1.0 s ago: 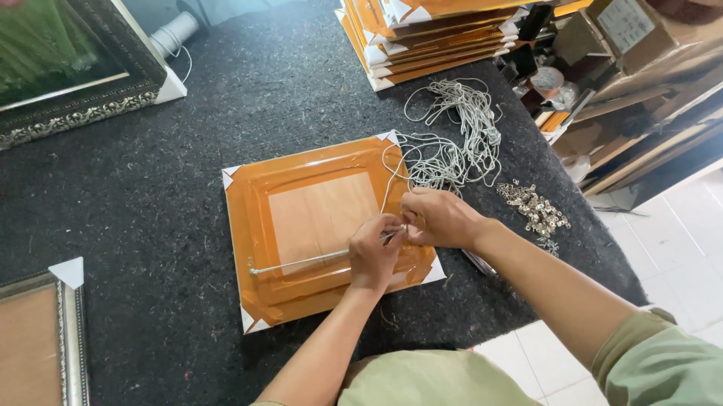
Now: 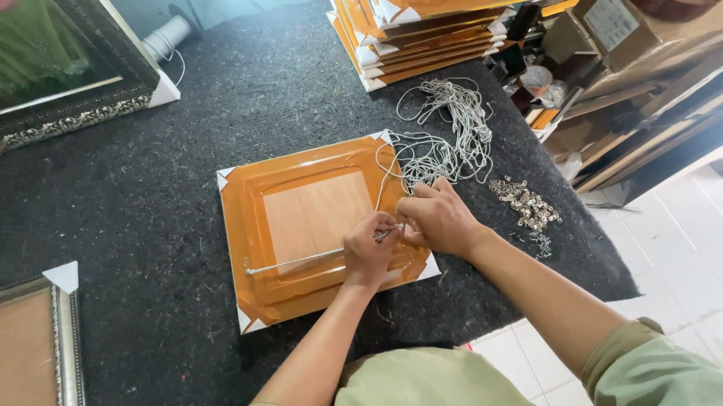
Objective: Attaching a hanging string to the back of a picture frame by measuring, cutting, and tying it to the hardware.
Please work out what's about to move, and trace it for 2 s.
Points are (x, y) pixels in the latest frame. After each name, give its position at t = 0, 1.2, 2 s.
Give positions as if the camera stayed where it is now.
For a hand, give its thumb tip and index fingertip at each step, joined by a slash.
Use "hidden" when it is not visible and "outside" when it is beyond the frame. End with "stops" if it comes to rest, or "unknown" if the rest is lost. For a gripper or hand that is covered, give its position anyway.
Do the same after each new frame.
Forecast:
short white hanging string: (330, 253) (328, 256) (336, 278)
left hand: (401, 231)/(395, 226) (399, 248)/(391, 239) (258, 283)/(222, 273)
right hand: (410, 224)/(413, 220) (413, 228)/(421, 238) (433, 235)/(431, 218)

